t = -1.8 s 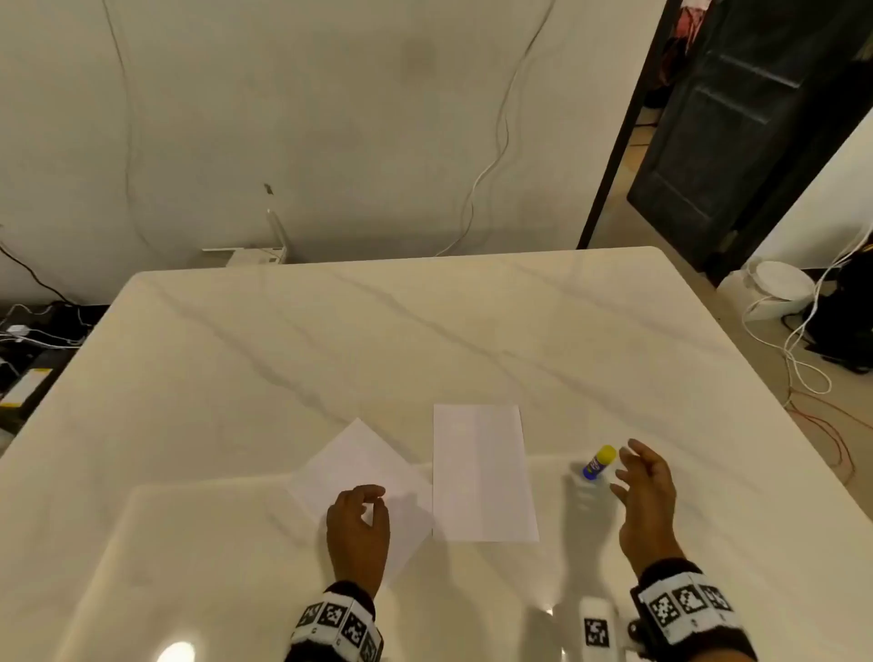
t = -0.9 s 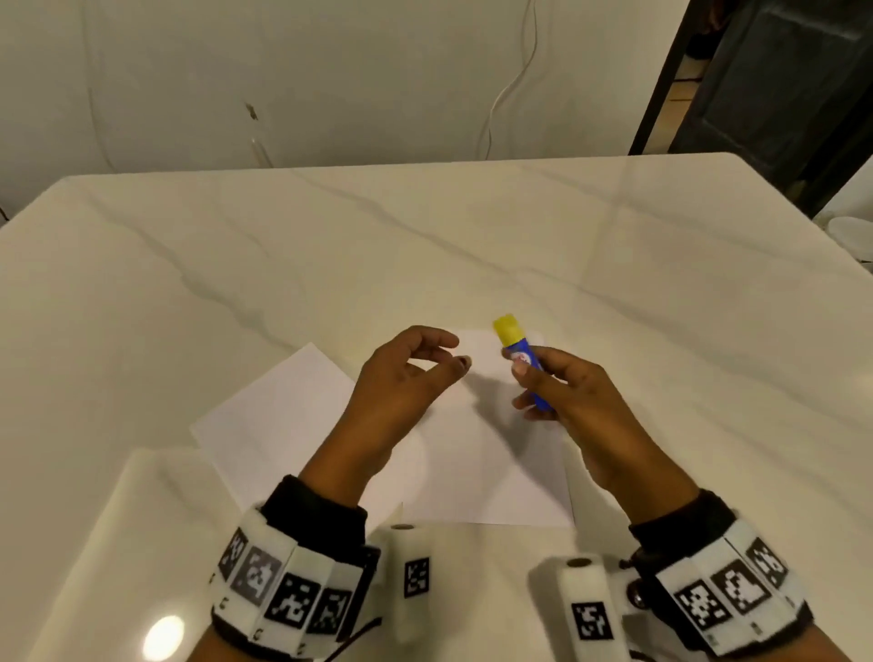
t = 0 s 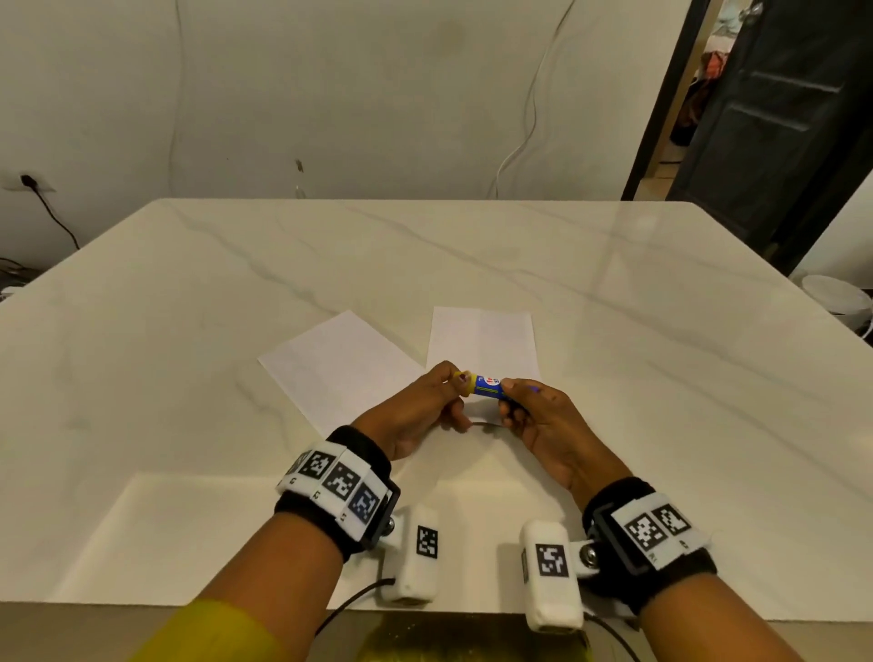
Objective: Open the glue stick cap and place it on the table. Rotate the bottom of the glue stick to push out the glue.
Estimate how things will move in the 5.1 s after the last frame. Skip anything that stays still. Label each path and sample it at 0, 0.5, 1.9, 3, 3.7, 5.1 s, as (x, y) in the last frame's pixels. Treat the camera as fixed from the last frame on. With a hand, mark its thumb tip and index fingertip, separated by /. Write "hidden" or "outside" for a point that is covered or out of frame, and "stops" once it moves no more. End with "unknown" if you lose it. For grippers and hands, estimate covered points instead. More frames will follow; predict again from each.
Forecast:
blue glue stick: (490, 386) (492, 383) (519, 351) (688, 379) (598, 373) (502, 377)
yellow glue stick cap: (465, 381) (470, 376) (403, 332) (620, 425) hidden (648, 452)
left hand: (466, 373)/(464, 393) (471, 345)/(464, 389) (418, 347)/(412, 315) (612, 439)/(619, 416) (592, 394)/(600, 352) (496, 355)/(515, 333)
right hand: (502, 383)/(492, 384) (503, 383)/(488, 379) (532, 384)/(522, 354) (688, 396)/(681, 378) (617, 393)/(601, 379) (513, 437)/(477, 402)

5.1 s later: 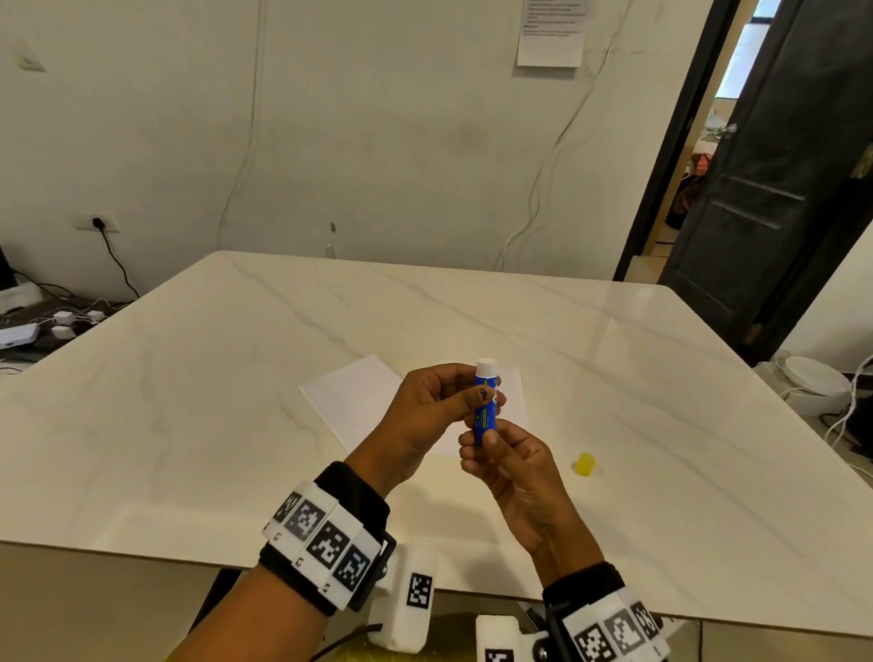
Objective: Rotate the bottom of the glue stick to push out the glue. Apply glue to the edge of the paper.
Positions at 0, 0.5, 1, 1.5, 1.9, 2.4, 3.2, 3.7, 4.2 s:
blue glue stick: (486, 400) (481, 391) (476, 382) (475, 379) (481, 383) (479, 385) (538, 390) (549, 407) (519, 441)
white paper sheet: (510, 399) (510, 399) (510, 399) (510, 399) (510, 399) (510, 399) (481, 406) (490, 437) (486, 492)
left hand: (484, 388)/(497, 375) (476, 374)/(489, 361) (474, 366)/(486, 352) (473, 364)/(487, 354) (478, 369)/(492, 358) (478, 373)/(494, 365) (443, 435)/(445, 406) (471, 498)/(464, 470) (469, 544)/(461, 539)
right hand: (489, 435)/(470, 419) (497, 403)/(459, 419) (484, 405)/(459, 402) (482, 402)/(463, 394) (500, 398)/(459, 410) (496, 400)/(459, 393) (548, 390)/(531, 388) (552, 409)/(542, 408) (529, 436)/(521, 441)

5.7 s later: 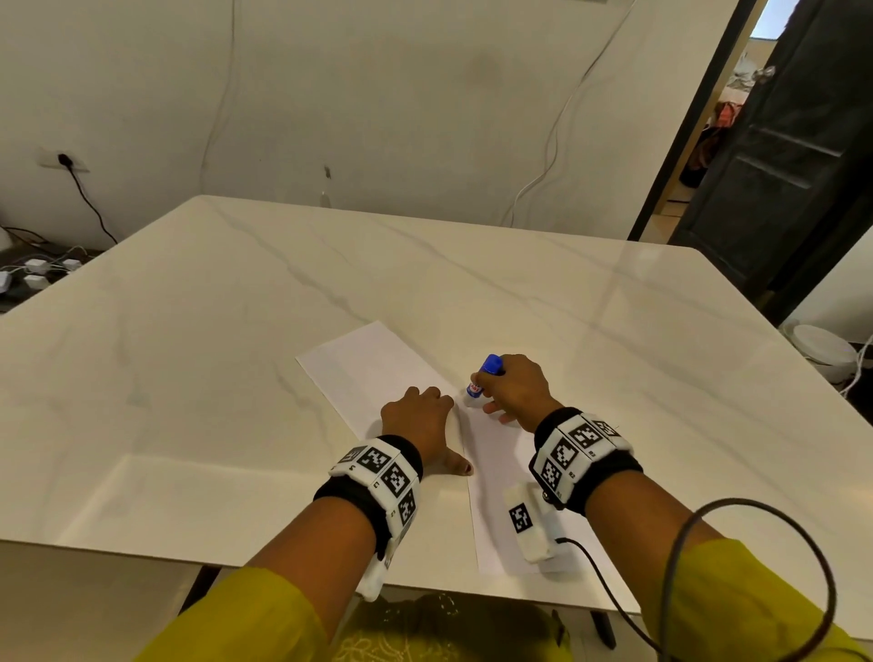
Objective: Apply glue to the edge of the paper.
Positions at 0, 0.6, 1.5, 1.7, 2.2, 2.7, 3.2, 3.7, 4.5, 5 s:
blue glue stick: (483, 377) (473, 375) (472, 385) (474, 386) (476, 394) (476, 401) (480, 406) (481, 416) (486, 440) (491, 456)
left hand: (473, 468)/(449, 410) (473, 468)/(449, 408) (472, 467)/(449, 407) (472, 467)/(450, 403) (472, 466)/(462, 401) (472, 468)/(461, 405) (461, 481)/(456, 405) stops
right hand: (474, 375)/(479, 380) (459, 377)/(473, 380) (461, 387)/(473, 389) (462, 388)/(474, 390) (466, 396)/(478, 398) (463, 402)/(478, 405) (468, 407)/(483, 410) (470, 418)/(486, 421) (473, 444)/(491, 446) (478, 458)/(496, 463)

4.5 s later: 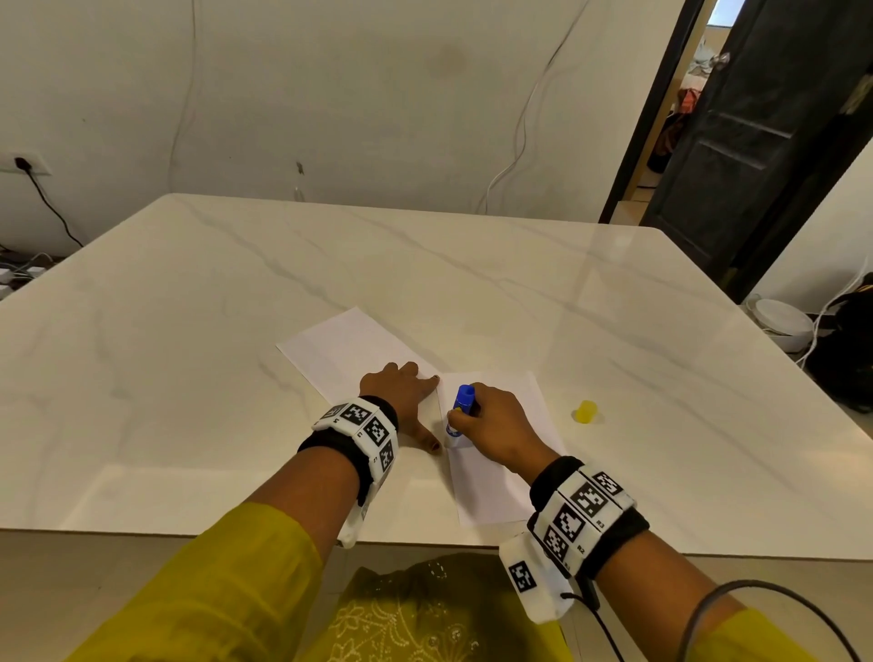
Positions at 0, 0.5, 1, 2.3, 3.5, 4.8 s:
blue glue stick: (461, 408) (466, 421) (467, 432) (474, 473) (520, 479) (606, 475)
left hand: (442, 451)/(436, 374) (440, 451)/(435, 374) (449, 448)/(435, 375) (460, 448)/(436, 375) (455, 460)/(436, 376) (455, 460)/(436, 377)
right hand: (450, 413)/(466, 413) (454, 424)/(470, 427) (453, 435)/(467, 434) (457, 473)/(466, 464) (506, 478)/(513, 473) (593, 477)/(599, 466)

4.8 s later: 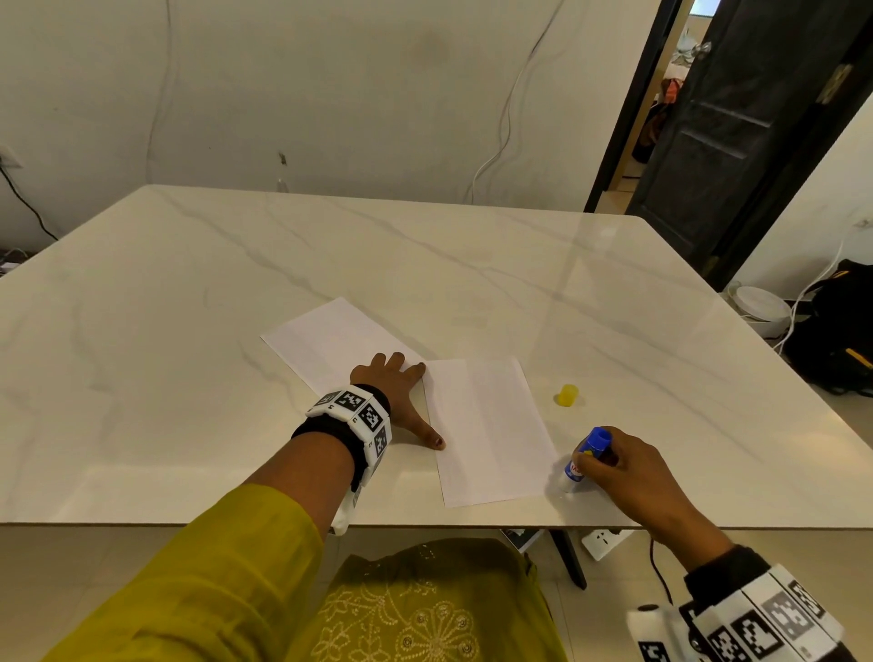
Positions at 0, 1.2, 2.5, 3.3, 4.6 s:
blue glue stick: (587, 455) (532, 441) (505, 449) (513, 422) (514, 414)
white paper sheet: (488, 429) (461, 413) (476, 406) stops
left hand: (440, 445)/(421, 364) (416, 407)/(425, 383) (464, 464)/(468, 407) (461, 464)/(469, 408) (464, 469)/(482, 409)
right hand: (574, 456)/(579, 446) (535, 438)/(525, 430) (490, 453)/(495, 446) (500, 424)/(505, 416) (501, 416)/(510, 414)

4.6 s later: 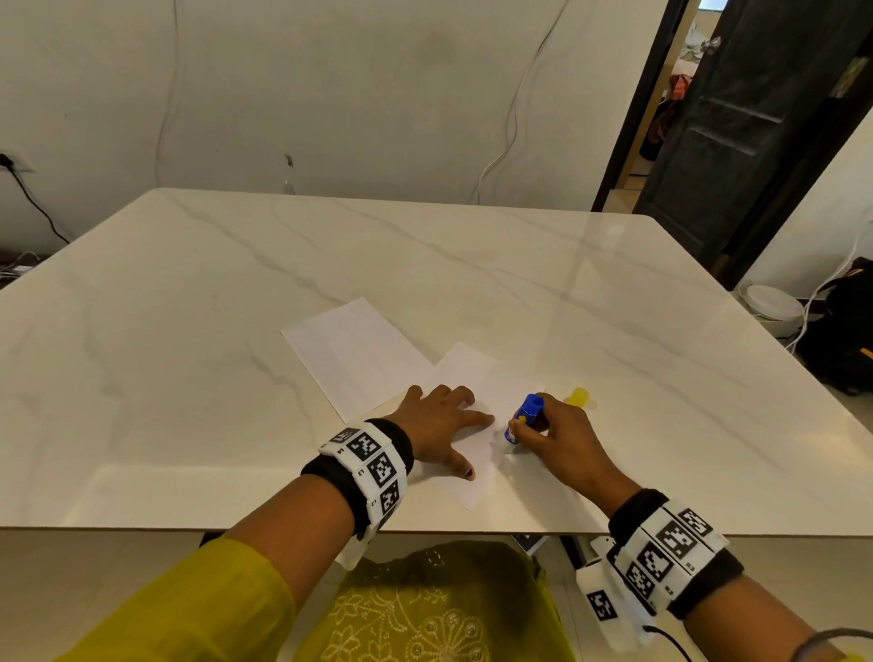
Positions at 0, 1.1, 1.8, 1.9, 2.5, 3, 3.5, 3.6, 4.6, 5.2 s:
blue glue stick: (524, 418) (527, 414) (530, 409) (531, 408) (539, 401) (546, 398) (553, 398) stops
white paper sheet: (487, 407) (482, 410) (477, 417) (476, 418) (481, 425) (480, 426) stops
left hand: (473, 473)/(491, 413) (456, 476)/(485, 420) (442, 478)/(481, 428) (440, 478)/(477, 431) (450, 478)/(475, 437) (447, 477)/(470, 441) (450, 475)/(468, 443) stops
right hand: (511, 420)/(520, 418) (514, 414)/(521, 414) (517, 408)/(525, 412) (519, 408)/(527, 413) (527, 401)/(537, 406) (535, 396)/(546, 404) (543, 397)/(554, 404) (543, 397)/(554, 404) (547, 401)/(558, 408) (548, 396)/(549, 404)

